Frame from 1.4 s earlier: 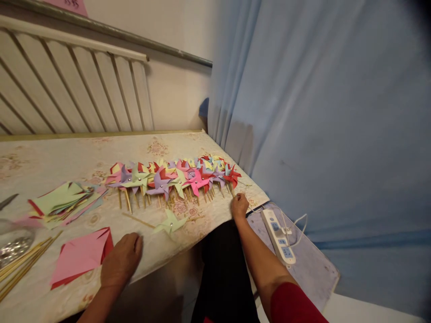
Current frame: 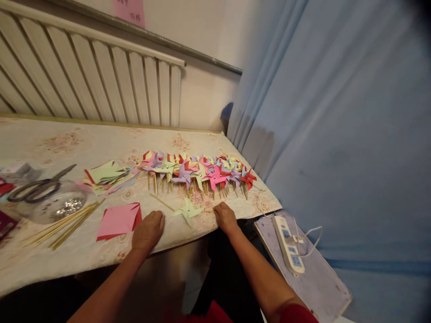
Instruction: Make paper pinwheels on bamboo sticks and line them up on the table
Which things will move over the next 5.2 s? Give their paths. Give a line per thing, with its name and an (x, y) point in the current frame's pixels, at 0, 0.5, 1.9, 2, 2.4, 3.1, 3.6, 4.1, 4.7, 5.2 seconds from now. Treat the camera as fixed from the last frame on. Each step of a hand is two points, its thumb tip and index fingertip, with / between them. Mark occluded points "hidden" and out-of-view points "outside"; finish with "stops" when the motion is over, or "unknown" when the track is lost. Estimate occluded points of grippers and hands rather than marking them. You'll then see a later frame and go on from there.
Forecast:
light green paper pinwheel: (189, 212) (189, 213) (214, 184) (218, 182) (234, 176) (239, 175) stops
right hand: (216, 210)/(214, 212) (219, 213)/(214, 214) (227, 205)/(224, 206) (229, 204)/(226, 204) (236, 200)/(233, 201) (240, 199)/(236, 199) stops

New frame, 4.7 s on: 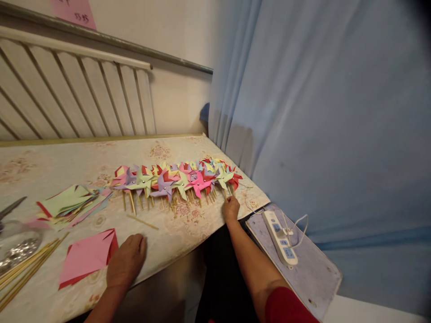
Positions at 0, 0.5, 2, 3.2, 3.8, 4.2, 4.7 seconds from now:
right hand: (229, 202)/(225, 201) (228, 204)/(225, 204) (189, 228)/(187, 230) (190, 232)/(187, 237) (193, 238)/(189, 244) (193, 237)/(188, 242) (191, 235)/(187, 238)

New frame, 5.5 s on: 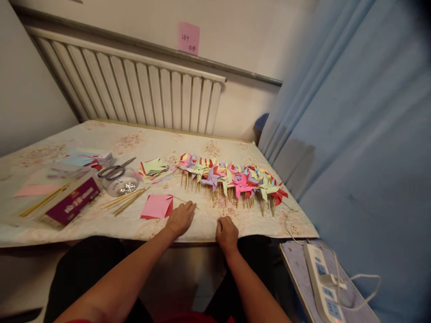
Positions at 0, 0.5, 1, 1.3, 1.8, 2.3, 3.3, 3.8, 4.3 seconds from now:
single bamboo stick: (186, 202) (182, 206) (179, 209) (179, 207) (177, 207) (163, 199) hidden hidden hidden
left hand: (193, 213)/(197, 206) (192, 215)/(192, 215) (194, 223)/(190, 221) (191, 223)/(190, 223) (181, 224)/(188, 221) (155, 220)/(163, 217) (111, 209)/(114, 208) (107, 206)/(110, 202) (115, 204)/(119, 204)

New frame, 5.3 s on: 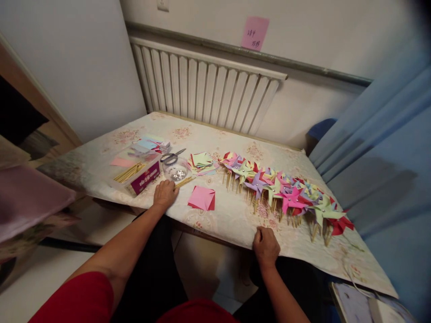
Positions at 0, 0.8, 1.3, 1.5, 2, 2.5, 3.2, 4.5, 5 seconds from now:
left hand: (177, 188)/(175, 188) (178, 188)/(174, 186) (195, 202)/(195, 200) (206, 204)/(205, 200) (209, 203)/(206, 200) (206, 206)/(206, 201) (206, 204)/(205, 200) (206, 203)/(206, 202) (202, 199)/(204, 198)

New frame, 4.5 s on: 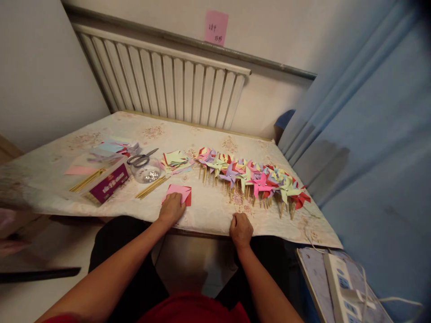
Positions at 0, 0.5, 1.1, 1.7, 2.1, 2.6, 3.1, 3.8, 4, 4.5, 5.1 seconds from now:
pink paper square: (178, 194) (177, 193) (166, 181) (184, 175) (184, 178) (190, 181) (205, 209) stops
left hand: (182, 202)/(182, 201) (177, 198)/(180, 197) (158, 179)/(162, 177) (177, 178)/(178, 172) (179, 179)/(182, 175) (182, 177)/(186, 177) (190, 185)/(190, 188) (208, 221)/(215, 210) (208, 223)/(214, 208) (208, 224)/(211, 209) (206, 224)/(210, 208)
right hand: (236, 217)/(233, 218) (236, 217)/(233, 218) (236, 217)/(233, 218) (235, 218)/(233, 217) (217, 204)/(218, 206) (194, 182)/(197, 180) (211, 205)/(217, 202) (201, 225)/(201, 209) (202, 227)/(201, 209) (205, 231)/(206, 211) (201, 223)/(205, 203)

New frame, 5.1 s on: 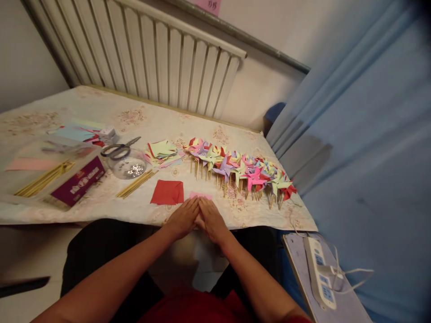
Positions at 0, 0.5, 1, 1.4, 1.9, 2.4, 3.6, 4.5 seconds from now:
left hand: (200, 221)/(204, 204) (201, 220)/(202, 203) (201, 220)/(202, 203) (199, 220)/(202, 202) (201, 220)/(202, 203) (201, 220)/(202, 203) (164, 204)/(170, 193) (154, 199)/(161, 192)
right hand: (195, 221)/(199, 200) (198, 218)/(203, 200) (204, 221)/(209, 205) (197, 219)/(200, 201) (199, 218)/(204, 201) (203, 221)/(208, 204) (196, 222)/(200, 203) (196, 222)/(201, 204)

